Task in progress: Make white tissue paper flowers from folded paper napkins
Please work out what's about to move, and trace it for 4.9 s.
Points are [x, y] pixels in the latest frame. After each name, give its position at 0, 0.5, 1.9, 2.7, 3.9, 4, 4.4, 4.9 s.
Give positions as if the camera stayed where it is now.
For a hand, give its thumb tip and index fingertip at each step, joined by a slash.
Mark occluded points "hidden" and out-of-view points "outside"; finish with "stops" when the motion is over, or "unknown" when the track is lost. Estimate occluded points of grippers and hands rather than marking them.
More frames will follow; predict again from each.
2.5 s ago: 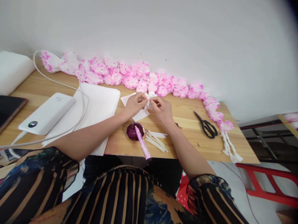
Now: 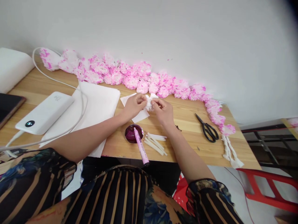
left hand: [146, 103]/[145, 103] [149, 103]/[146, 102] [151, 100]/[146, 106] [147, 102]/[145, 107] [148, 101]/[143, 107] [148, 99]/[143, 106] [148, 105]/[143, 110] [148, 101]/[145, 109]
right hand: [152, 102]/[149, 104] [151, 102]/[149, 104] [153, 100]/[151, 100] [153, 100]/[151, 96] [154, 101]/[152, 96] [153, 102]/[151, 96] [153, 102]/[152, 96] [153, 100]/[153, 93]

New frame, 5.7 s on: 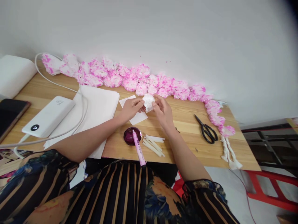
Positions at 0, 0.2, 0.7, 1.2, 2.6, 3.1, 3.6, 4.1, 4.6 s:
left hand: [145, 101]/[145, 108] [145, 101]/[145, 108] [146, 103]/[146, 108] [147, 103]/[145, 108] [147, 102]/[144, 108] [151, 106]/[145, 108] [149, 107]/[147, 107] [151, 109]/[147, 109] [148, 104]/[144, 105]
right hand: [151, 103]/[151, 95] [147, 106]/[150, 94] [151, 104]/[150, 96] [154, 101]/[152, 95] [153, 101]/[153, 93] [150, 104]/[152, 92] [159, 100]/[151, 99] [153, 104]/[153, 106] [149, 104]/[149, 106]

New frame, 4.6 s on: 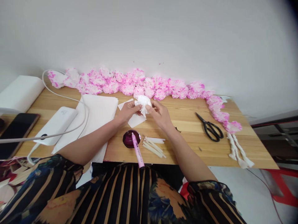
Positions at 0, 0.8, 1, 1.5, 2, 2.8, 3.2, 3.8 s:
white tissue paper flower: [143, 105] [145, 106] [145, 105] [149, 105] [154, 103] [150, 105] [149, 110] [145, 106]
left hand: [144, 107]/[141, 108] [145, 106]/[141, 110] [144, 107]/[142, 109] [142, 103]/[142, 107] [144, 104]/[143, 111] [146, 111]/[148, 113] [145, 108]/[144, 109] [145, 107]/[144, 108]
right hand: [145, 106]/[146, 108] [146, 107]/[148, 112] [147, 106]/[149, 111] [148, 105]/[150, 108] [150, 104]/[152, 105] [148, 106]/[151, 108] [153, 100]/[151, 99] [147, 107]/[146, 108]

